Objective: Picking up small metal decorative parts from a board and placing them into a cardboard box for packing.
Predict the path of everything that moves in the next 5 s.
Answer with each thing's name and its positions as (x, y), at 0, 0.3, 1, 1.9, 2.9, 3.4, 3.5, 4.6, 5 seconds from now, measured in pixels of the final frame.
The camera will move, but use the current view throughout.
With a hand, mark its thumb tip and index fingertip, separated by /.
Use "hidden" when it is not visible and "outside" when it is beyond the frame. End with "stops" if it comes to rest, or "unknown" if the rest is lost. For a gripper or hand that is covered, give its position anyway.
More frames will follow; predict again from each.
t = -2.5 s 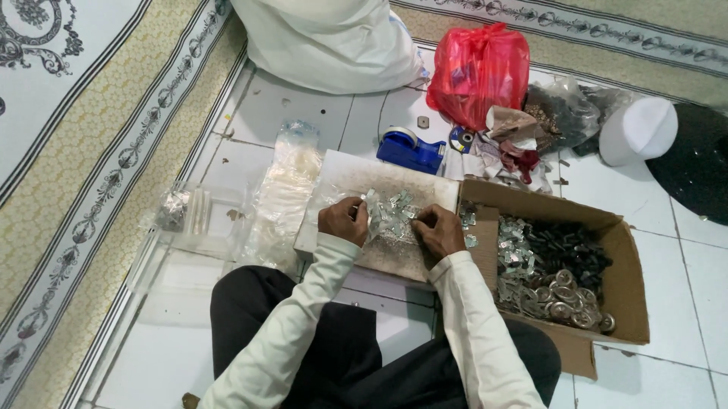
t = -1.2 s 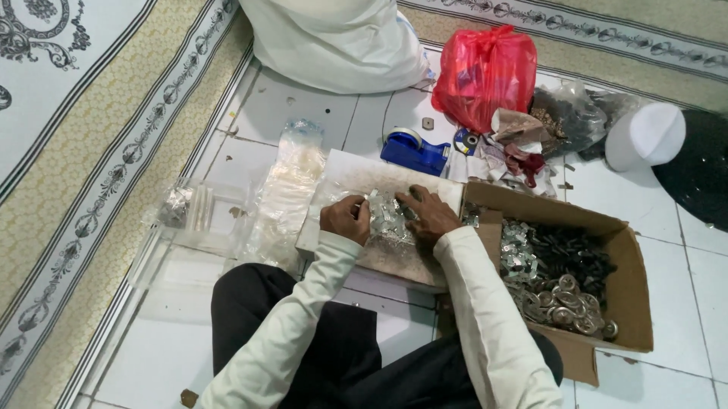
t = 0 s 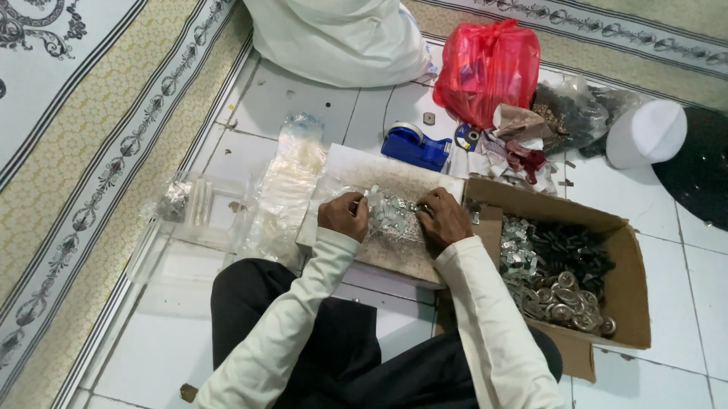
bunch of small silver metal plates: (417, 208) (414, 205) (414, 192) (405, 216) (408, 212) (406, 211) (407, 212) (405, 203) (393, 205)
right hand: (419, 214)/(419, 206) (415, 210)/(419, 204) (418, 193)/(414, 190) (392, 234)/(403, 201) (403, 226)/(407, 206) (409, 225)/(403, 208) (409, 220)/(403, 207) (402, 201)/(412, 192) (394, 206)/(390, 202)

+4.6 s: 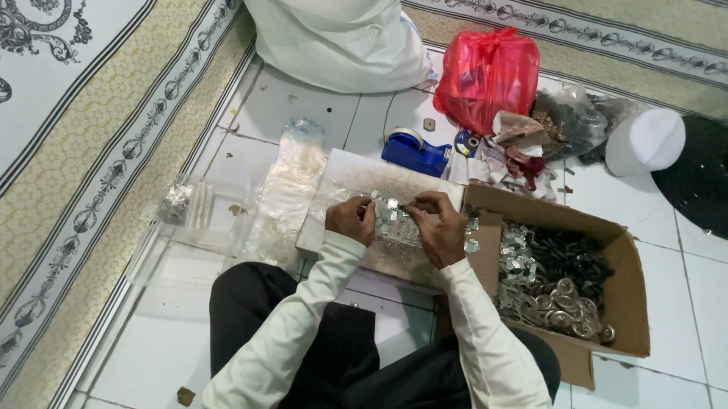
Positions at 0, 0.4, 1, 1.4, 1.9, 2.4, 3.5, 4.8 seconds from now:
bunch of small silver metal plates: (408, 208) (396, 210) (418, 223) (417, 212) (386, 209) (402, 211) (411, 202) (383, 198)
left hand: (372, 204)/(371, 203) (372, 203)/(372, 202) (364, 203)/(363, 203) (365, 204)/(366, 203) (369, 203)/(369, 203) (357, 200)/(357, 199) (365, 203)/(364, 202) (350, 192)/(351, 189)
right hand: (405, 206)/(415, 197) (397, 211)/(393, 207) (417, 231)/(416, 220) (418, 214)/(420, 204) (386, 213)/(382, 210) (399, 220)/(399, 201) (410, 210)/(414, 192) (385, 201)/(378, 193)

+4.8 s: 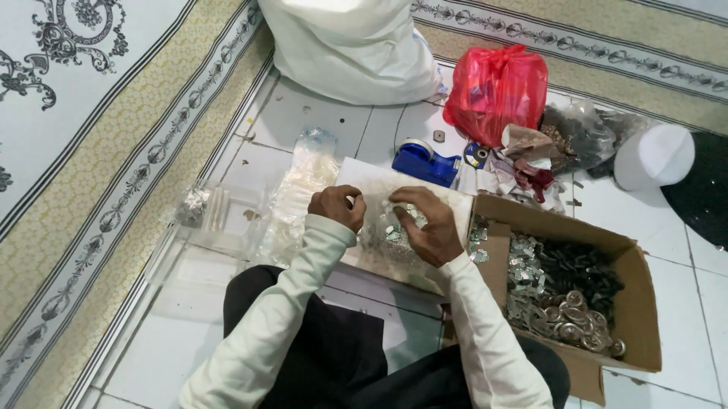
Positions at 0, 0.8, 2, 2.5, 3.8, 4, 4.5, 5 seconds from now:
small clear plastic bag: (377, 218) (385, 221) (390, 228) (390, 228) (380, 222) stops
bunch of small silver metal plates: (392, 204) (408, 214) (400, 210) (395, 208) hidden hidden hidden hidden
bunch of small silver metal plates: (394, 234) (394, 234) hidden hidden (396, 231) (409, 223) (399, 208) (389, 206)
left hand: (360, 199)/(360, 196) (372, 212)/(365, 204) (387, 203)/(385, 202) (383, 204)/(382, 203) (361, 201)/(360, 201) (363, 203)/(362, 203) stops
right hand: (394, 207)/(388, 200) (414, 226)/(404, 203) (406, 214)/(402, 205) (402, 211)/(391, 204) (413, 227)/(409, 218) (417, 225)/(414, 220) (400, 209)/(397, 203) (393, 207)/(380, 204)

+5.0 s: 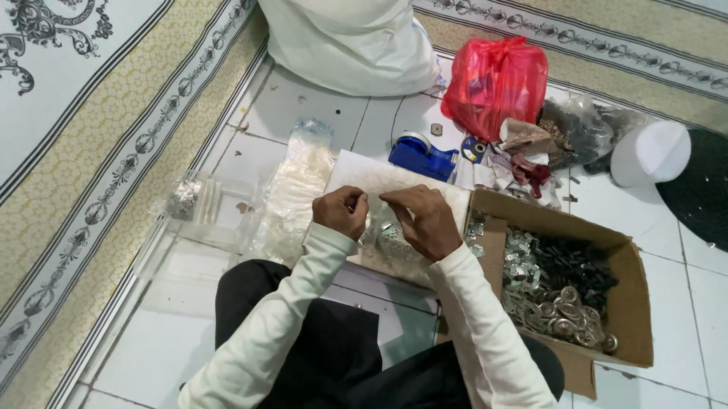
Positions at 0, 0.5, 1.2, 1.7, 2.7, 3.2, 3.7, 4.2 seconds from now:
bunch of small silver metal plates: (387, 201) (392, 220) (403, 217) (419, 198) (401, 217) (405, 219) (410, 222) (420, 211)
right hand: (391, 202)/(378, 199) (399, 212)/(371, 187) (411, 219)/(405, 213) (425, 203)/(423, 201) (401, 227)/(394, 204) (403, 224)/(403, 217) (411, 224)/(410, 216) (420, 212)/(420, 205)

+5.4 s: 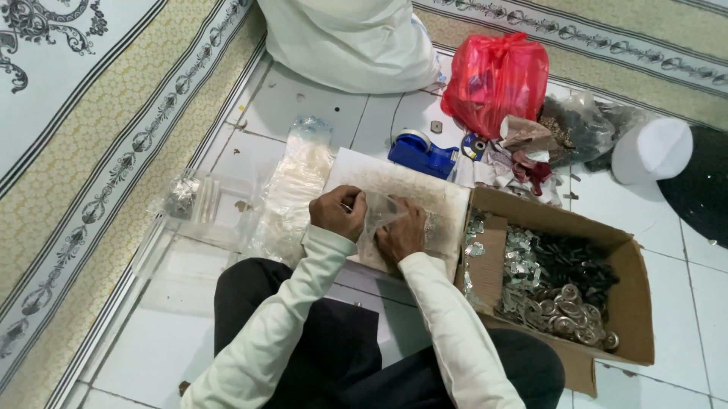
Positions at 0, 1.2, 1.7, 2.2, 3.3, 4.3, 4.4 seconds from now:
small clear plastic bag: (379, 218) (382, 222) (380, 221) (381, 221) (381, 221) (387, 233) (386, 233)
bunch of small silver metal plates: (396, 218) (406, 217) (405, 218) (411, 223) (406, 222) (382, 209) (383, 210)
left hand: (362, 194)/(362, 194) (364, 198)/(364, 198) (362, 201)/(362, 200) (362, 201)/(363, 200) (363, 200)/(363, 200) (375, 205)/(375, 205) (376, 205)/(376, 206)
right hand: (380, 226)/(385, 207) (394, 230)/(421, 210) (399, 228)/(414, 211) (405, 226)/(411, 217) (403, 229)/(407, 219) (387, 216)/(386, 209) (384, 216)/(386, 208)

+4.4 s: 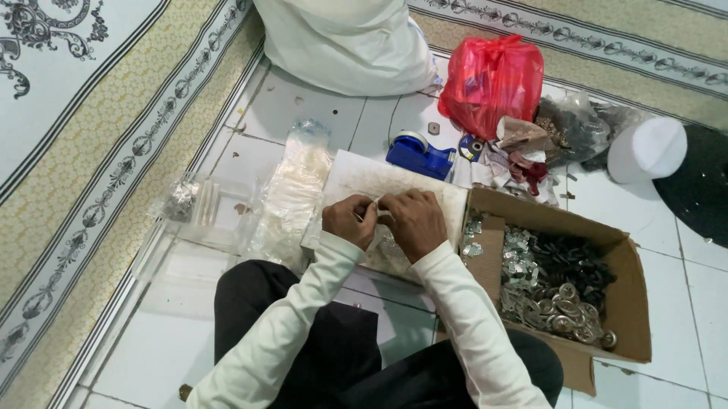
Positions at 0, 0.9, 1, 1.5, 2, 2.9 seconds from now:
small clear plastic bag: (384, 233) (384, 222) (383, 222) (385, 224) (388, 219) (414, 236)
left hand: (373, 205)/(374, 206) (365, 202)/(364, 200) (365, 201)/(364, 199) (366, 201)/(366, 200) (373, 188)/(371, 187) (407, 217)/(395, 213)
right hand: (382, 216)/(384, 208) (404, 227)/(402, 225) (408, 226)/(403, 222) (398, 208)/(395, 202) (390, 215)/(392, 211) (455, 238)/(457, 230)

